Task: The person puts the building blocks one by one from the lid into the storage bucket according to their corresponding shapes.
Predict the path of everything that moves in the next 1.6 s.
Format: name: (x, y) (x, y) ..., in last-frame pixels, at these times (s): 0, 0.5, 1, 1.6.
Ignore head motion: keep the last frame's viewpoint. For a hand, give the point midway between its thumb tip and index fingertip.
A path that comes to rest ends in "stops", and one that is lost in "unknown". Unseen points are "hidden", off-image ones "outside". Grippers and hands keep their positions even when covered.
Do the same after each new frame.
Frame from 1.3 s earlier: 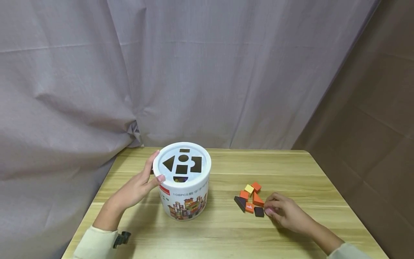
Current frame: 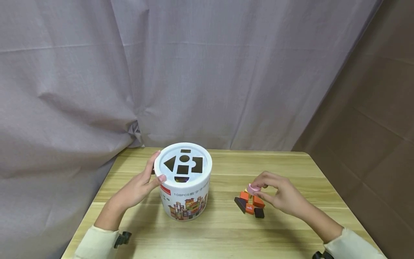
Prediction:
pink half-round block: (254, 189) (236, 184) (220, 177) (208, 173)
right hand: (260, 192) (244, 187) (229, 179) (217, 174)

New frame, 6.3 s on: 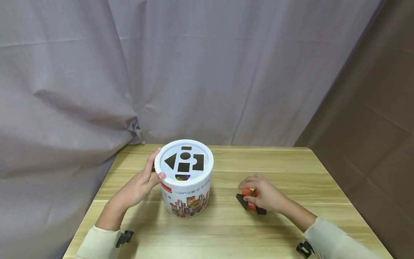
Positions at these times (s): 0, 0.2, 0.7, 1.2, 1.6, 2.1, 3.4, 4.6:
dark purple triangular block: (242, 200) (243, 200) (243, 200) (240, 200) (240, 200) (238, 191) (222, 164) (191, 159)
right hand: (247, 193) (247, 200) (246, 202) (244, 199) (246, 199) (246, 192) (231, 165) (201, 160)

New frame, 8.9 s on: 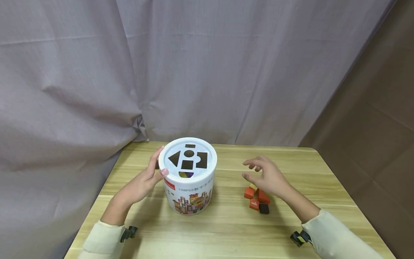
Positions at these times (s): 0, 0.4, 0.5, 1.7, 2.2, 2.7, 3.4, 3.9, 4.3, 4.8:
orange triangular block: (263, 196) (263, 196) (263, 196) (261, 197) (263, 196) (262, 191) (257, 183) (249, 176) (244, 174) (235, 168)
right hand: (249, 169) (263, 181) (266, 186) (267, 196) (269, 194) (269, 189) (264, 182) (258, 176) (252, 172) (245, 167)

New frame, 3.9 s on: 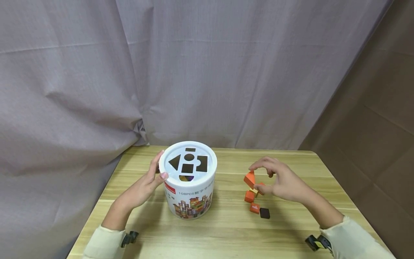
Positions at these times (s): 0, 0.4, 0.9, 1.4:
orange triangular block: (250, 179) (244, 176) (235, 171) (229, 166)
right hand: (258, 179) (252, 175) (245, 169) (240, 164)

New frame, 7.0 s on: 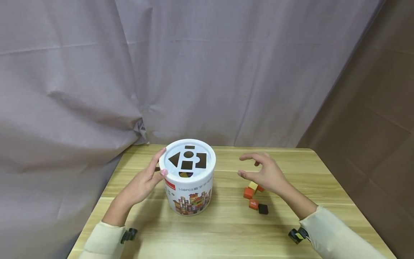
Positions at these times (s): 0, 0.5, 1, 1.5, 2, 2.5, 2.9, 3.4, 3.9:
dark purple cube block: (263, 209) (263, 209) (263, 209) (265, 207) (265, 201) (261, 192) (258, 188) (252, 183) (247, 180)
right hand: (245, 166) (262, 179) (269, 206) (271, 207) (272, 201) (269, 192) (266, 188) (261, 183) (255, 180)

